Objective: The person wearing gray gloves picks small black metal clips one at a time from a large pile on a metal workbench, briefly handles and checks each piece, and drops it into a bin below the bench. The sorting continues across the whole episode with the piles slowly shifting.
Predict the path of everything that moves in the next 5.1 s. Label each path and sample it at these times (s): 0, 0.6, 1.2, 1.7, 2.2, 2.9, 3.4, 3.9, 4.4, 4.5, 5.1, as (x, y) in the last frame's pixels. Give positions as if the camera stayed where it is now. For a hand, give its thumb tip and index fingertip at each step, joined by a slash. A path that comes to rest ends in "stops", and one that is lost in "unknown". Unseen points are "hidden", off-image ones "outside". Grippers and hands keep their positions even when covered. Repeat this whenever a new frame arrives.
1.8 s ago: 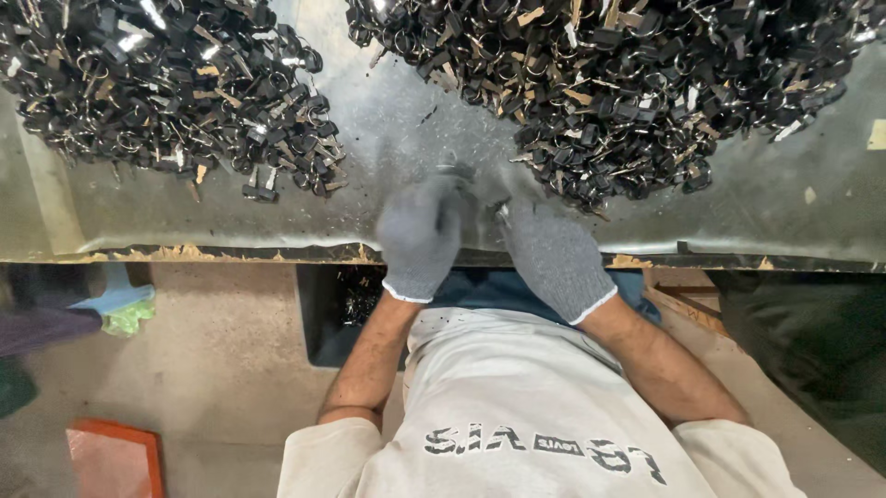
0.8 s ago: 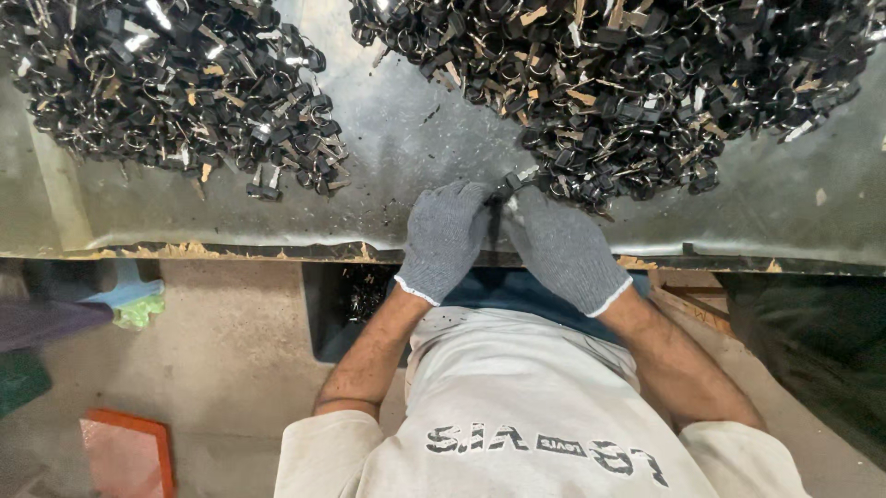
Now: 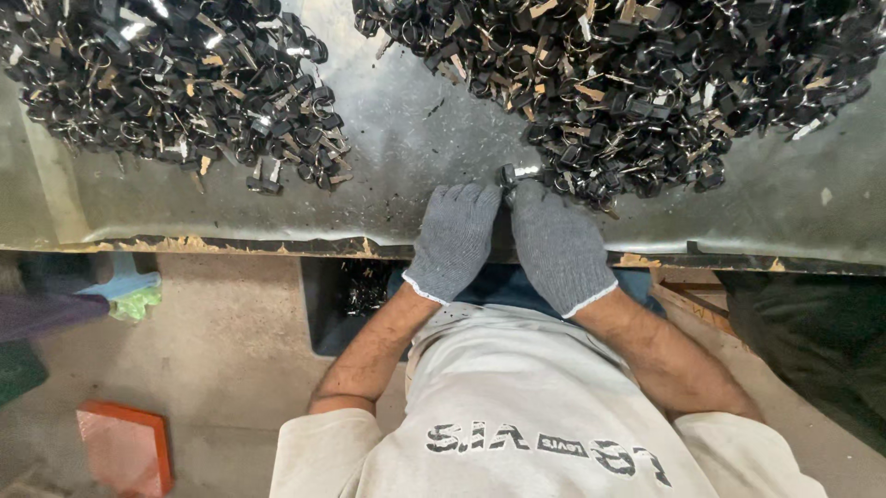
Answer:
pair of black-headed keys on a ring: (509, 176) (506, 188) (505, 186) (502, 200) (499, 199) (502, 195) (499, 194) (482, 176) hidden hidden hidden
pair of black-headed keys on a ring: hidden hidden hidden hidden hidden hidden hidden hidden (530, 175) (519, 204) (495, 189)
small metal trimming blade: (518, 205) (518, 199) (508, 202) (512, 207) (517, 211) (532, 215) (515, 209) (497, 203) (516, 230) (510, 248) (504, 202)
left hand: (490, 219)/(497, 195) (489, 215)/(490, 185) (490, 213)/(492, 181) (479, 215)/(477, 194) (480, 225)/(468, 180) (477, 220)/(477, 194) (478, 223)/(481, 208) (457, 192)/(456, 176) (532, 186)/(537, 156) (529, 215)/(530, 189) (489, 213)/(485, 166)
right hand: (525, 209)/(536, 206) (520, 218)/(535, 199) (510, 223)/(531, 175) (524, 226)/(528, 210) (510, 233)/(521, 191) (527, 233)/(545, 214) (511, 217)/(514, 209) (504, 220)/(517, 198) (519, 247)/(535, 222) (516, 270)/(525, 249) (509, 220)/(520, 170)

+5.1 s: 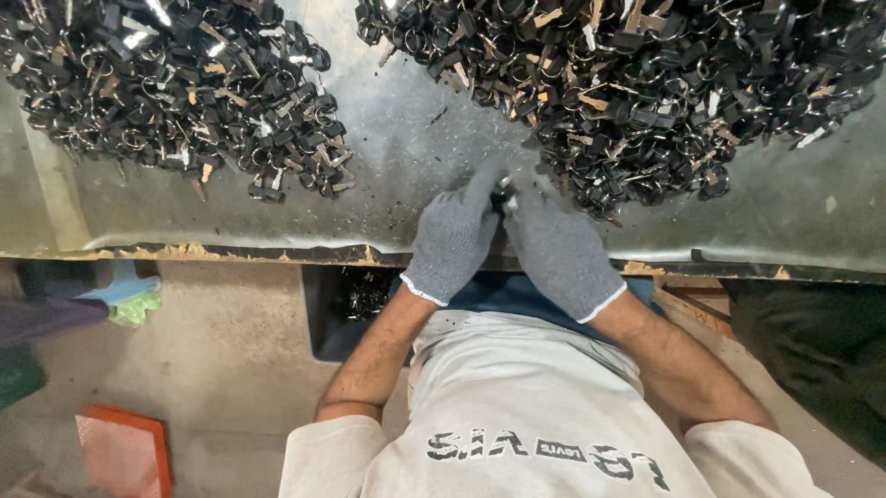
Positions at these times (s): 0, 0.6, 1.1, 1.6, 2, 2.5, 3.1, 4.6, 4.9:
pair of black-headed keys on a ring: (501, 192) (509, 202) (514, 189) (514, 185) (517, 191) (519, 191) (525, 187) (524, 185) (510, 188)
small metal trimming blade: (509, 205) (524, 214) (510, 213) (515, 219) (519, 224) (522, 217) hidden (507, 211) (517, 218)
left hand: (494, 216)/(491, 168) (492, 218)/(493, 200) (489, 216)/(491, 199) (489, 216)/(492, 193) (495, 212)/(494, 199) (497, 215)/(497, 200) (494, 223)/(502, 200) (491, 219)/(499, 191) (489, 222)/(491, 209)
right hand: (515, 223)/(526, 173) (524, 229)/(543, 210) (514, 219)/(533, 207) (521, 208)/(530, 199) (526, 240)/(540, 209) (522, 228)/(538, 192) (534, 219)/(536, 214) (512, 231)/(526, 215) (520, 230)/(536, 178)

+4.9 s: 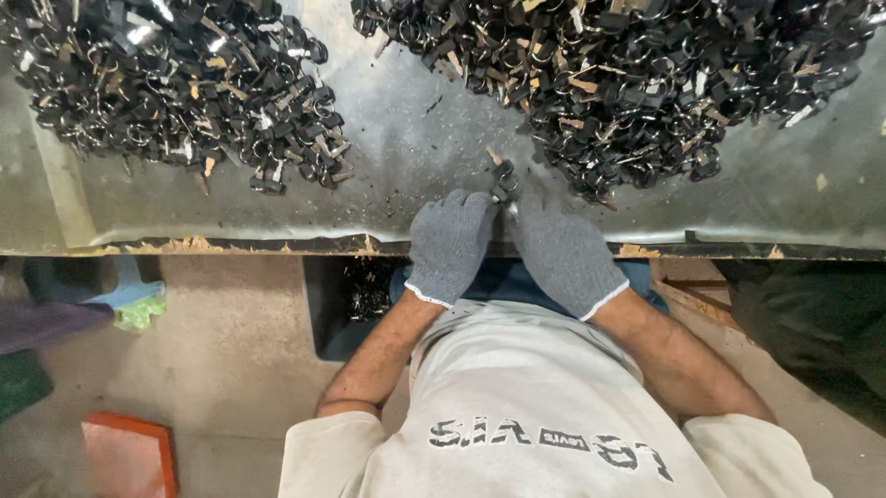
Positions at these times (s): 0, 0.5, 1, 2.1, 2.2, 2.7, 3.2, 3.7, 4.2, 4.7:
small metal trimming blade: (511, 209) (506, 222) (501, 234) (521, 204) (519, 202) (508, 192) (520, 223) (521, 201) (519, 211) (516, 222)
left hand: (483, 213)/(485, 201) (486, 221)/(498, 192) (496, 195)/(488, 158) (489, 209)/(480, 202) (490, 215)/(483, 206) (477, 198)/(471, 198) (552, 161)/(558, 135) (497, 204)/(492, 185) (495, 213)/(498, 195) (485, 193)/(492, 167)
right hand: (513, 220)/(528, 168) (522, 226)/(529, 216) (504, 248)/(513, 202) (521, 226)/(538, 209) (524, 218)/(526, 200) (511, 217)/(517, 171) (523, 238)/(540, 225) (520, 219)/(535, 183) (532, 206)/(545, 192) (515, 229)/(530, 175)

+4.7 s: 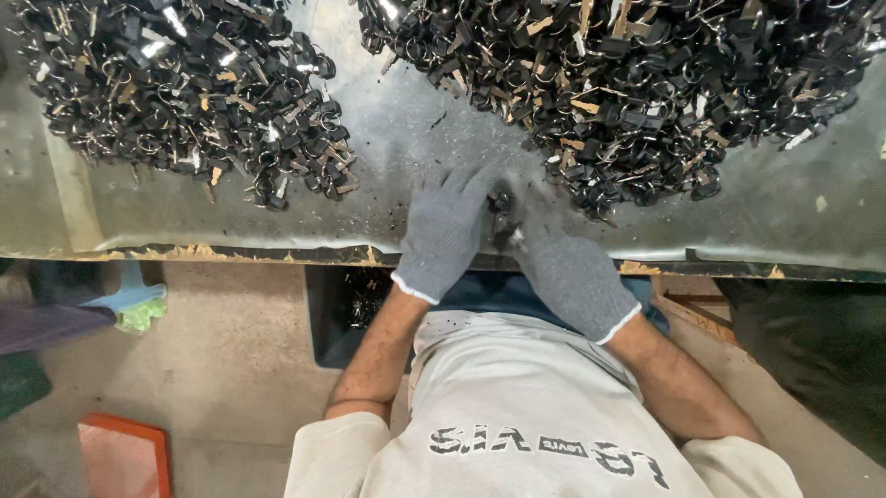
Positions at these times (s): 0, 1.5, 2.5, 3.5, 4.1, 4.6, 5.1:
pair of black-headed keys on a ring: (500, 206) (509, 188) (508, 192) (507, 207) (504, 210) (507, 211) (501, 208)
small metal trimming blade: (515, 237) hidden (527, 195) (521, 214) (516, 220) (523, 222) (530, 224)
left hand: (485, 207)/(493, 182) (488, 213)/(494, 199) (489, 215)/(491, 184) (491, 229)/(493, 193) (490, 233)/(490, 199) (485, 236)/(494, 213) (492, 231)/(487, 225)
right hand: (514, 243)/(530, 191) (521, 208)/(529, 196) (516, 211)/(536, 192) (517, 228)/(530, 178) (510, 238)/(516, 209) (522, 227)/(540, 213) (531, 241)/(547, 227)

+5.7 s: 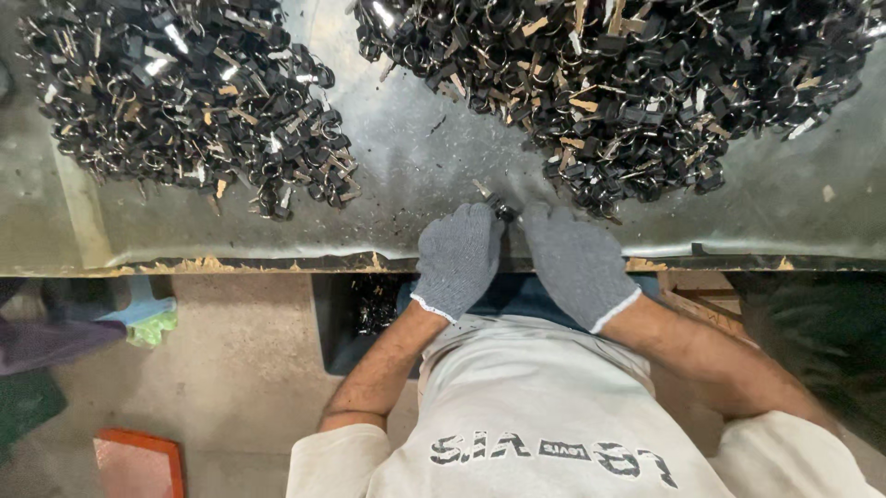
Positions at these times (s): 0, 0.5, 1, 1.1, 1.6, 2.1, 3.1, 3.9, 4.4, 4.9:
pair of black-headed keys on a ring: hidden hidden hidden hidden hidden hidden hidden (531, 182) (505, 161) (520, 211)
small metal trimming blade: (531, 217) (529, 209) (515, 226) (512, 226) (513, 234) (518, 230) (522, 241) hidden hidden hidden
left hand: (492, 242)/(483, 221) (492, 228)/(484, 224) (491, 228)/(487, 218) (489, 228)/(487, 219) (485, 221)/(473, 215) (486, 227)/(477, 221) (537, 156)/(513, 123) (519, 222)/(531, 194) (532, 187)/(495, 187) (523, 221)/(514, 210)
right hand: (542, 231)/(545, 211) (522, 231)/(540, 208) (518, 240)/(535, 198) (514, 243)/(529, 191) (529, 245)/(541, 235) (523, 246)/(538, 203) (525, 258)/(543, 212) (538, 256)/(543, 221) (527, 258)/(534, 233) (526, 251)/(533, 230)

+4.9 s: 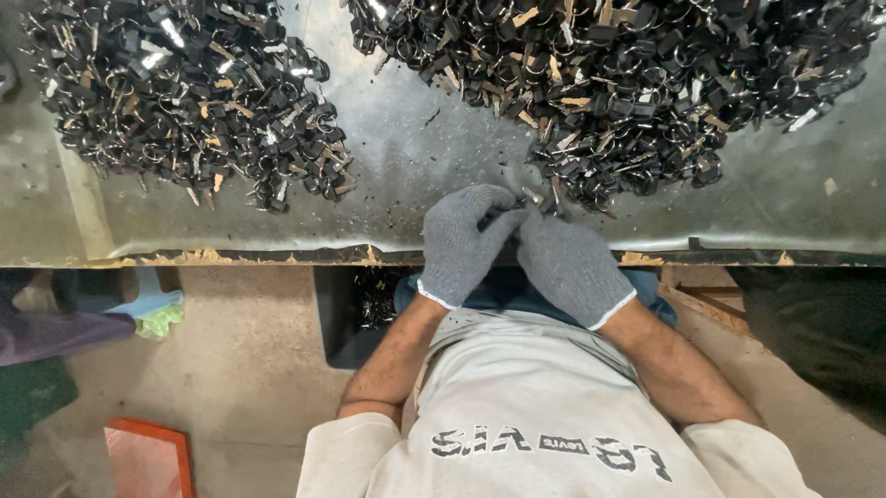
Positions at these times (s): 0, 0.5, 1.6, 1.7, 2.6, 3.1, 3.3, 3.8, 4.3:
pair of black-headed keys on a ring: (515, 205) (496, 188) (509, 189) (514, 194) (505, 208) (500, 194) (511, 208) (509, 203) (492, 194)
small metal trimming blade: hidden (514, 225) (521, 215) (521, 215) (520, 210) (519, 207) (525, 220) (521, 231) (518, 242)
left hand: (519, 214)/(509, 203) (493, 216)/(483, 185) (495, 219)/(496, 197) (495, 223)/(483, 181) (488, 232)/(496, 201) (492, 223)/(493, 203) (486, 224)/(483, 214) (491, 237)/(497, 208) (449, 206)/(461, 162)
right hand: (523, 246)/(531, 224) (512, 245)/(530, 181) (528, 222)/(534, 196) (529, 225)/(542, 184) (523, 231)/(532, 216) (516, 226)/(530, 174) (526, 237)/(534, 200) (516, 239)/(527, 233) (520, 261)/(528, 221)

